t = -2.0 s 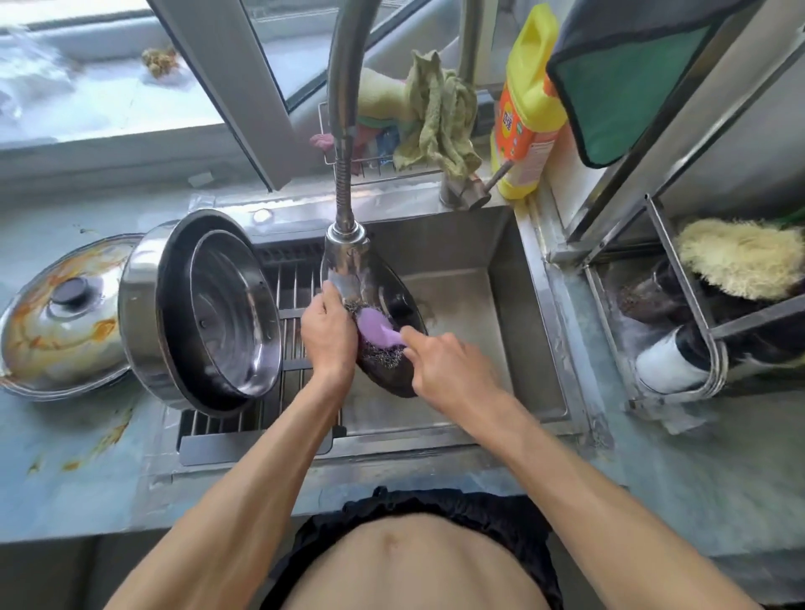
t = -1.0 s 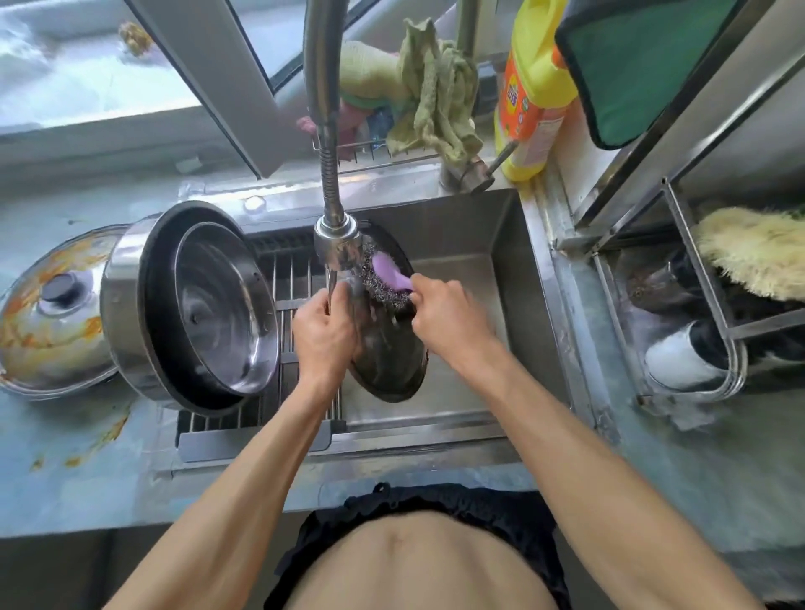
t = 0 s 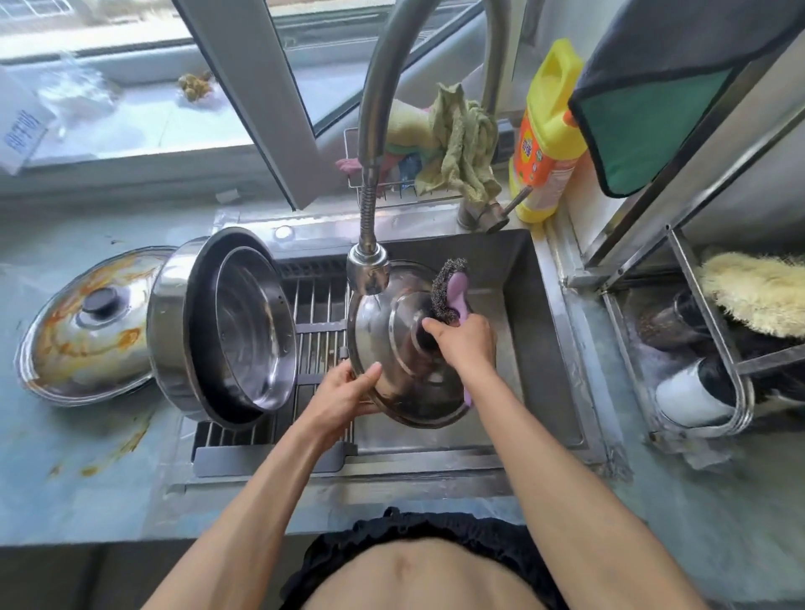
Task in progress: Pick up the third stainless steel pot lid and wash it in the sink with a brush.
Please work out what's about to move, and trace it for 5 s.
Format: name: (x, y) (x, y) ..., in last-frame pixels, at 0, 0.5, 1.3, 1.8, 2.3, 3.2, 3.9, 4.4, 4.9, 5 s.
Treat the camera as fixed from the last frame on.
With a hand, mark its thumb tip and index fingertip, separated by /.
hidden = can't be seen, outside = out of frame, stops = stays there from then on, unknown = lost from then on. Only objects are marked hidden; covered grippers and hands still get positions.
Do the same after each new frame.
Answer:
stainless steel pot lid with black knob: (409, 343) (406, 336) (385, 327) (370, 343) (372, 343) (474, 336) (434, 367) (404, 379) (415, 370) (417, 373)
purple-handled steel wool brush: (457, 299) (457, 297) (468, 331) (399, 333) (417, 323) (570, 316) (509, 335) (410, 319) (371, 329) (403, 317)
left hand: (379, 368)/(387, 366) (350, 323)/(358, 315) (319, 349)/(316, 347) (305, 360)/(307, 366) (318, 332)/(326, 348) (452, 372)/(463, 354) (391, 385)/(398, 377) (356, 397)/(363, 381) (365, 377)/(372, 357) (366, 380)/(372, 361)
right hand: (428, 316)/(452, 315) (429, 325)/(445, 307) (485, 348)/(470, 341) (422, 343)/(412, 338) (440, 335)/(435, 348) (525, 328)/(535, 327) (526, 361)/(535, 350) (440, 336)/(424, 325) (405, 344)/(381, 329) (430, 332)/(406, 318)

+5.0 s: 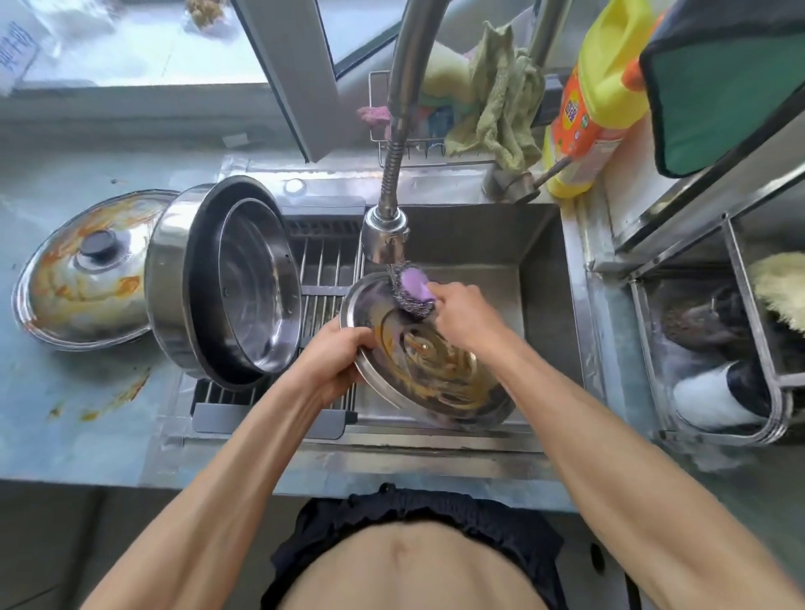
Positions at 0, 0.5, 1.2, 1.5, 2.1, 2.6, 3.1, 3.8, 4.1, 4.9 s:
stainless steel pot lid with black knob: (426, 350) (421, 357) (395, 343) (398, 342) (410, 340) (413, 338) (389, 326) (383, 315) (398, 314) (408, 300)
purple-handled steel wool brush: (416, 289) (385, 300) (421, 296) (430, 300) (397, 304) (397, 303) (414, 308) (379, 299) (386, 298) (379, 300)
left hand: (373, 352)/(381, 333) (367, 356)/(374, 337) (349, 348)/(358, 325) (353, 348)/(362, 321) (349, 294)/(380, 317) (344, 296)/(379, 312) (347, 324)/(356, 306) (341, 316)/(352, 296) (353, 308)/(363, 294) (356, 276)/(374, 285)
right hand: (443, 307)/(420, 290) (424, 321)/(396, 300) (449, 322)/(431, 304) (458, 325)/(440, 304) (422, 322)/(401, 303) (426, 324)/(405, 303) (441, 330)/(420, 313) (416, 322)/(392, 309) (425, 319)/(399, 298) (411, 324)/(387, 305)

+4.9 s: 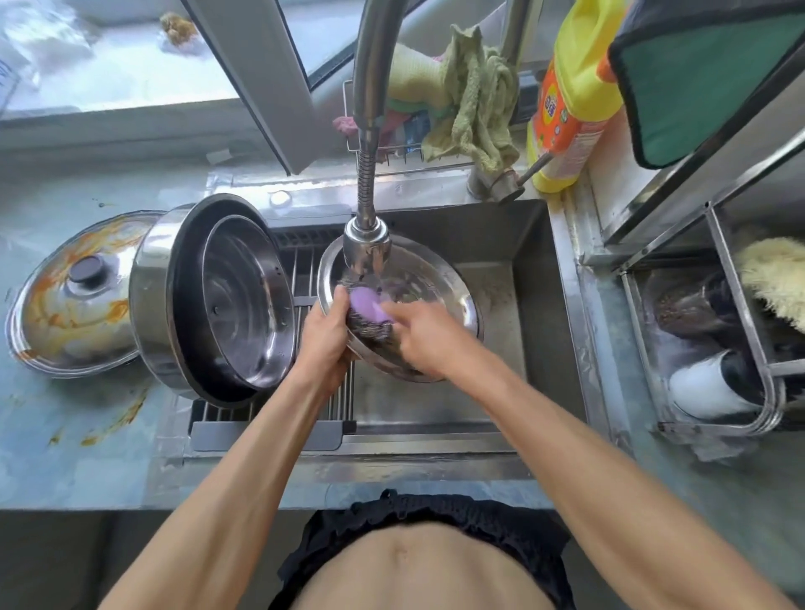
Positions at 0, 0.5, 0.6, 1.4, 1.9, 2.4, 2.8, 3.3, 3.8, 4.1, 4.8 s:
stainless steel pot lid with black knob: (398, 307) (376, 309) (375, 302) (366, 299) (360, 296) (364, 285) (384, 283) (371, 267) (377, 259) (373, 268) (388, 324)
purple-handled steel wool brush: (369, 308) (380, 319) (356, 323) (387, 310) (378, 315) (379, 311) (381, 318) (404, 309) (382, 313) (379, 325) (410, 259)
left hand: (344, 286)/(363, 294) (332, 291)/(347, 292) (330, 290)/(339, 290) (327, 294)/(334, 283) (321, 294)/(328, 286) (322, 280)/(333, 280) (336, 285)/(341, 286) (326, 292)/(325, 281) (325, 275)/(327, 274) (322, 277)/(328, 274) (336, 319)/(342, 316)
right hand: (402, 331)/(377, 313) (412, 336)/(392, 323) (390, 338)/(371, 324) (424, 332)/(401, 315) (409, 339)/(386, 328) (407, 325)/(386, 307) (416, 341)/(390, 320) (441, 335)/(412, 305) (424, 352)/(390, 312) (419, 360)/(388, 328) (436, 287)/(417, 252)

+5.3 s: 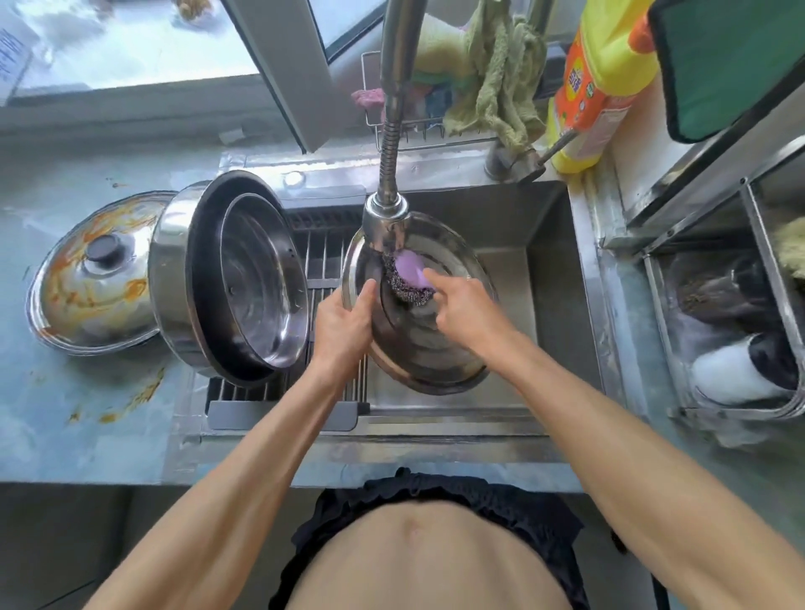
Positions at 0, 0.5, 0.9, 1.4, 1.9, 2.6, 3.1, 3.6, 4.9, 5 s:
stainless steel pot lid with black knob: (420, 303) (431, 314) (413, 310) (426, 330) (414, 321) (394, 288) (399, 270) (392, 271) (418, 287) (421, 288)
purple-handled steel wool brush: (410, 274) (399, 256) (441, 275) (394, 268) (461, 235) (490, 314) (452, 339) (458, 342) (522, 309) (528, 308)
left hand: (371, 282)/(380, 290) (372, 294)/(382, 303) (364, 293)/(371, 295) (384, 312)/(389, 321) (373, 301)/(363, 325) (341, 279)/(345, 286) (351, 280)/(359, 270) (375, 304)/(373, 283) (351, 285)/(351, 275) (348, 280)/(342, 271)
right hand: (441, 304)/(418, 275) (439, 274)/(402, 234) (471, 297)/(449, 271) (442, 283)/(411, 266) (494, 251)/(474, 256) (513, 327)/(492, 309) (489, 367)/(454, 340) (495, 374)/(467, 339) (488, 316)/(492, 316) (492, 311)/(494, 313)

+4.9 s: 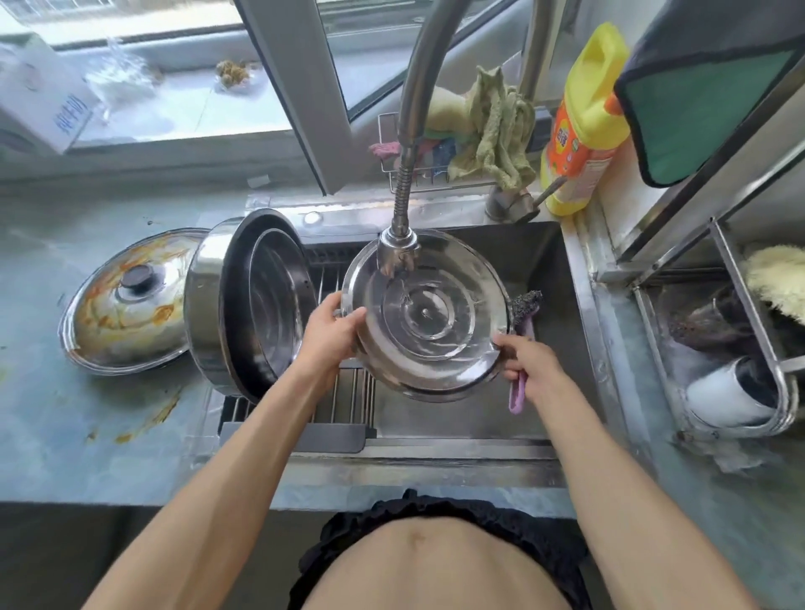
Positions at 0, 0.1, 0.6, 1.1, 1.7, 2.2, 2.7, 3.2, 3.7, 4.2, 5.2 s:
stainless steel pot lid with black knob: (425, 314) (428, 316) (458, 313) (446, 347) (426, 325) (427, 327) (439, 332) (438, 333) (449, 331) (442, 328) (457, 346)
purple-handled steel wool brush: (523, 337) (528, 335) (560, 315) (527, 312) (485, 301) (478, 296) (489, 299) (492, 304) (482, 291) (490, 292) (568, 336)
left hand: (363, 311)/(364, 302) (361, 306)/(355, 299) (471, 386)/(477, 340) (402, 334)/(414, 325) (392, 351)/(387, 325) (379, 331)/(381, 312) (389, 349)/(389, 336) (386, 352)/(395, 330) (387, 349)/(395, 336) (389, 361)/(395, 340) (429, 364)/(430, 362)
right hand: (491, 344)/(495, 343) (495, 338)/(497, 339) (528, 312)/(534, 312) (504, 311)/(505, 321) (449, 302)/(465, 318) (446, 316)/(468, 314) (451, 317)/(477, 316) (447, 305)/(479, 319) (451, 319)/(473, 309) (461, 310)/(477, 314) (529, 360)/(531, 347)

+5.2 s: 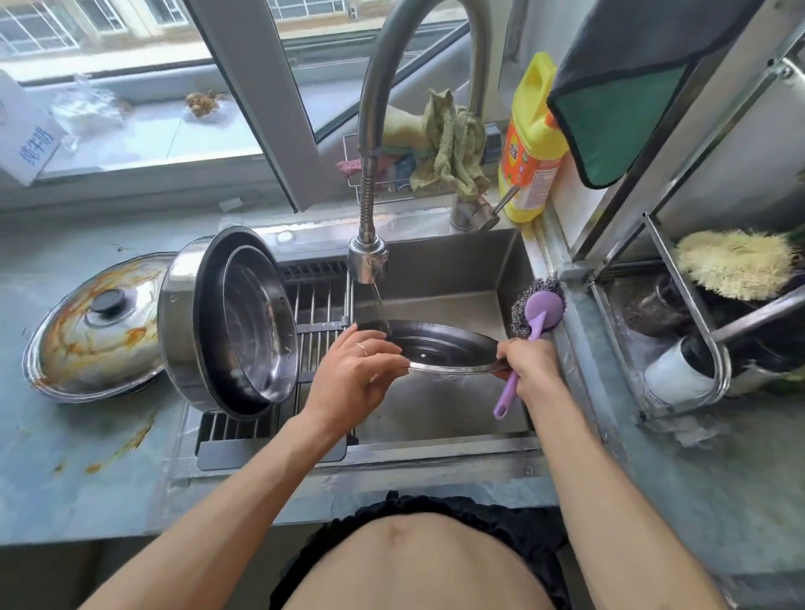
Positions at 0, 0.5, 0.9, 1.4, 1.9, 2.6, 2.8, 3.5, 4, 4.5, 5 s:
stainless steel pot lid with black knob: (430, 347) (415, 329) (400, 313) (444, 315) (402, 312) (441, 307) (422, 320) (429, 308) (415, 315) (412, 344) (434, 354)
purple-handled steel wool brush: (533, 332) (522, 335) (495, 338) (547, 288) (492, 346) (558, 282) (537, 310) (470, 257) (462, 238) (507, 353) (513, 366)
left hand: (403, 365)/(404, 363) (353, 332)/(339, 302) (328, 326)/(330, 303) (371, 350)/(375, 334) (342, 318)/(346, 290) (380, 346)/(381, 339) (368, 328)/(366, 317) (374, 271)/(373, 282) (366, 312)/(361, 300) (358, 343)/(371, 331) (372, 342)/(376, 337)
right hand: (500, 357)/(502, 345) (484, 360)/(486, 354) (459, 355)/(468, 343) (515, 308)/(525, 316) (463, 361)/(469, 355) (514, 302)/(536, 305) (501, 325)/(511, 326) (474, 254)/(510, 217) (459, 228)/(482, 218) (474, 353)/(492, 359) (499, 377)/(501, 377)

